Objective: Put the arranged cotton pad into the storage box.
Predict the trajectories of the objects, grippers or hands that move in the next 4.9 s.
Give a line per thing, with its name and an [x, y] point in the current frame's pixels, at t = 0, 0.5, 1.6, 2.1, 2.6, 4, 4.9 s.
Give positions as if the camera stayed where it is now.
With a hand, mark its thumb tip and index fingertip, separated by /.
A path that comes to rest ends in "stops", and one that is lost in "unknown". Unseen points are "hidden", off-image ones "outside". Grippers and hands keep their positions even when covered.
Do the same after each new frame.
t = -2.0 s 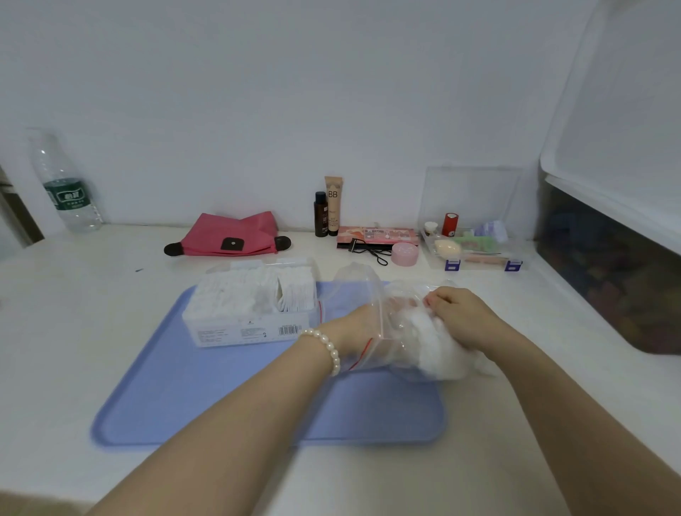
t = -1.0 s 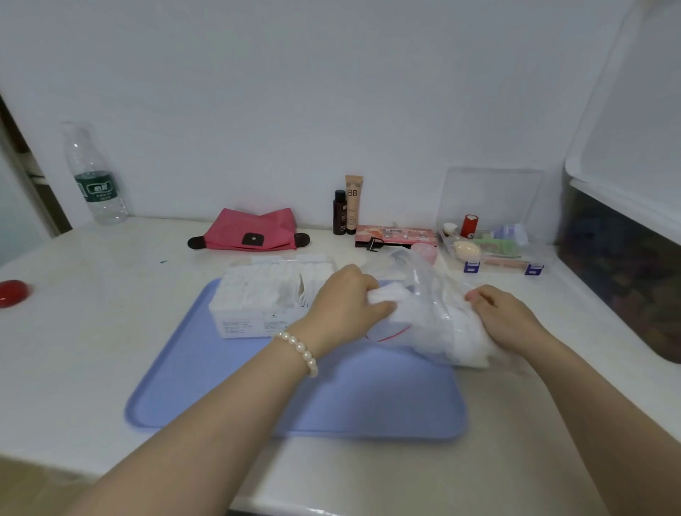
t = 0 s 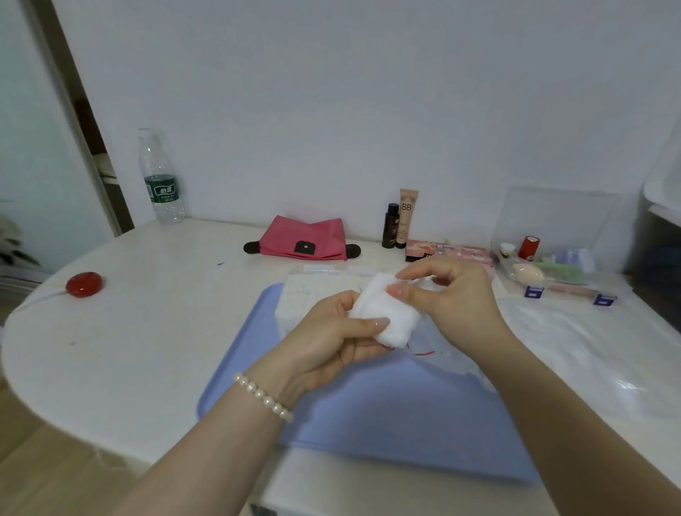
clear plastic zip bag: [543, 351] [543, 351] [543, 351] [543, 351] [543, 351] [543, 351] [523, 349]
small stack of white cotton pads: [385, 311] [369, 292] [383, 311] [371, 283] [366, 305] hidden hidden
left hand: [387, 322]/[387, 306] [367, 310]/[387, 288] [376, 330]/[396, 301] [332, 281]/[335, 278] [343, 302]/[346, 286] [366, 308]/[373, 275] [440, 334]/[444, 350]
right hand: [387, 286]/[397, 277] [428, 238]/[438, 243] [376, 288]/[388, 261] [375, 272]/[388, 258] [369, 298]/[370, 286] [369, 271]/[361, 283] [529, 315]/[521, 324]

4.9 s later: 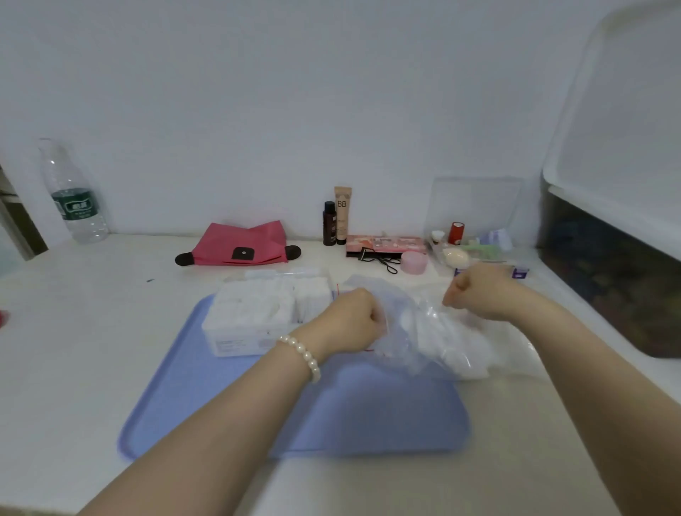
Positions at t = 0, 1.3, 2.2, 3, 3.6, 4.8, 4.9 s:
clear plastic zip bag: [436, 330] [449, 331] [408, 282] stops
small stack of white cotton pads: hidden [375, 305] [305, 275] [314, 273] [321, 269] [329, 288] [329, 283]
left hand: [373, 325]/[378, 340] [364, 298]/[367, 287] [301, 277]/[296, 249] [305, 301]/[303, 259] [312, 306]/[309, 255] [316, 311]/[330, 291] [321, 309]/[327, 280]
right hand: [451, 296]/[446, 305] [472, 312]/[469, 319] [320, 265]/[320, 250] [350, 259]/[344, 237] [322, 257]/[338, 239] [330, 291]/[318, 259] [333, 285]/[326, 250]

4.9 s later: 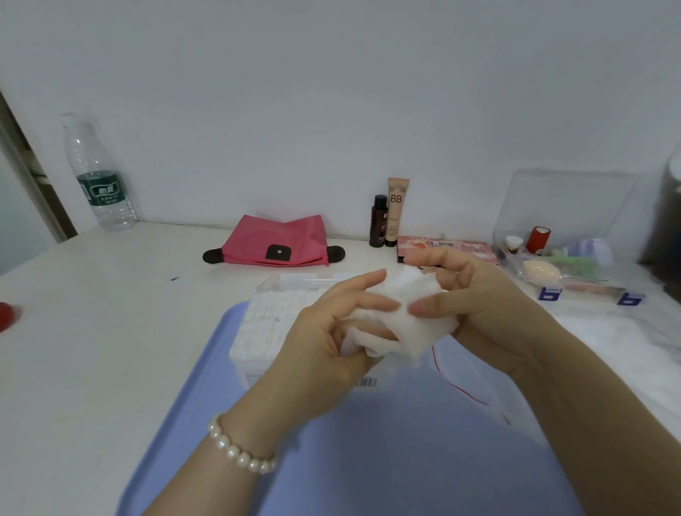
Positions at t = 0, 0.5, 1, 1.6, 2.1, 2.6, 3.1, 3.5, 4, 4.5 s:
small stack of white cotton pads: [402, 313] [359, 287] [378, 290] [370, 298] [383, 296] [385, 283] [386, 294] [383, 313] [385, 300] [373, 318]
left hand: [388, 348]/[402, 310] [332, 269]/[337, 268] [350, 288]/[363, 272] [354, 294]/[365, 266] [365, 299]/[378, 270] [378, 307]/[364, 263] [375, 304]/[396, 269] [387, 328]/[399, 287] [374, 301]/[364, 240] [353, 330]/[338, 300]
right hand: [409, 317]/[397, 264] [423, 263]/[406, 238] [420, 263]/[434, 237] [389, 293]/[368, 265] [400, 280]/[385, 240] [413, 254]/[436, 239] [389, 274]/[417, 272] [399, 260]/[381, 251] [373, 299]/[376, 259] [373, 313]/[400, 287]

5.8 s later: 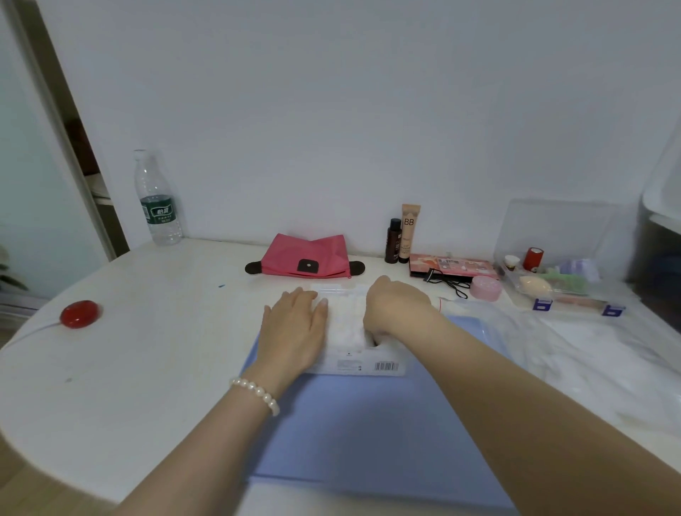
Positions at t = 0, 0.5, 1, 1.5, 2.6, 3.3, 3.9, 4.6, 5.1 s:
clear plastic zip bag: [564, 356] [564, 356] [564, 356] [564, 356] [551, 373] [490, 357] [500, 371] [505, 362] [514, 357]
loose bunch of white cotton pads: hidden hidden hidden hidden [562, 383] [497, 353] [496, 358] [487, 337] [435, 340]
left hand: [319, 298]/[318, 301] [327, 307]/[323, 295] [358, 313]/[358, 290] [385, 332]/[367, 288] [515, 368]/[534, 374] [471, 349]/[480, 330] [482, 357]/[470, 351] [482, 346]/[470, 321] [430, 344]/[436, 329]
right hand: [382, 330]/[388, 297] [361, 318]/[359, 327] [370, 315]/[369, 314] [379, 305]/[375, 322] [588, 422]/[576, 381] [532, 365]/[507, 334] [558, 374]/[532, 362] [564, 363]/[545, 342] [551, 303]/[523, 291]

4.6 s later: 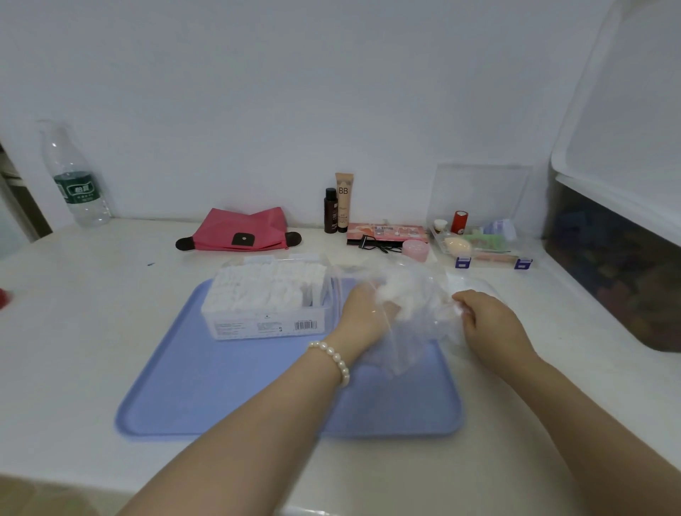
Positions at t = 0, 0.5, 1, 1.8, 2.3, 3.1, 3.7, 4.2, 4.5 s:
clear plastic zip bag: [415, 314] [415, 306] [465, 310] [476, 302] stops
loose bunch of white cotton pads: [400, 293] [338, 296] [300, 270] [295, 273] [289, 272] [298, 256] [288, 250] [282, 244] [289, 248]
square white cotton pads: hidden hidden hidden hidden hidden hidden [356, 240] [331, 254] [334, 260]
left hand: [394, 300]/[387, 279] [336, 300]/[340, 285] [306, 279]/[310, 254] [293, 291]/[301, 257] [279, 281]/[292, 265] [316, 249]/[303, 246] [274, 241]/[298, 235] [308, 275]/[301, 235] [283, 266]/[305, 235]
right hand: [468, 311]/[455, 294] [449, 256]/[428, 247] [377, 290]/[369, 309] [325, 271]/[320, 241] [317, 278]/[303, 258] [317, 254]/[319, 224] [358, 235]/[361, 224] [289, 253]/[306, 263] [295, 268]/[308, 266]

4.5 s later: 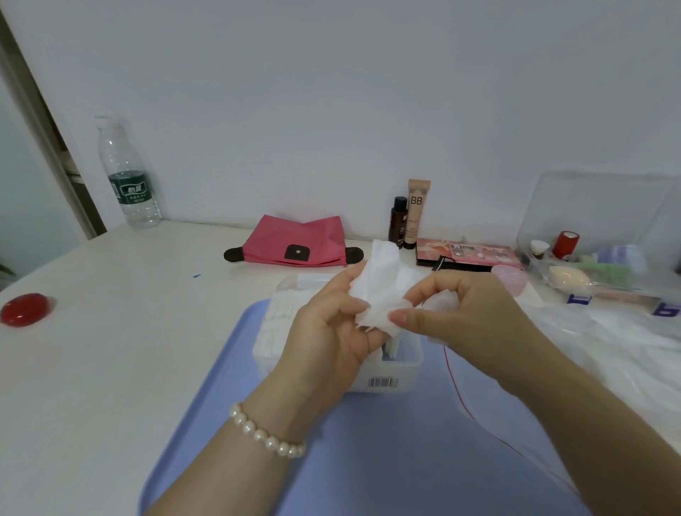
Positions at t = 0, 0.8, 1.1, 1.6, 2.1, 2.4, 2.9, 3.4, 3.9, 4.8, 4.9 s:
loose bunch of white cotton pads: [383, 287] [401, 465] [395, 515] stops
square white cotton pads: [441, 305] [446, 389] [404, 399] [380, 403] [408, 372] [407, 384] [401, 407] [404, 404] [396, 395] [384, 399] [385, 399]
left hand: [368, 309]/[393, 263] [400, 431]/[399, 415] [387, 400]/[390, 374] [372, 368]/[381, 364] [365, 362]/[374, 360] [375, 374]/[394, 366] [369, 374]/[397, 384] [382, 386]/[404, 385] [377, 372]/[403, 365] [375, 415]/[393, 373] [376, 417]/[394, 371]
right hand: [384, 312]/[401, 310] [407, 369]/[441, 410] [391, 379]/[426, 412] [376, 406]/[424, 443] [420, 367]/[416, 320] [410, 393]/[406, 339] [392, 404]/[401, 352] [396, 392]/[407, 352] [414, 367]/[425, 346] [410, 381]/[403, 386] [392, 383]/[398, 396]

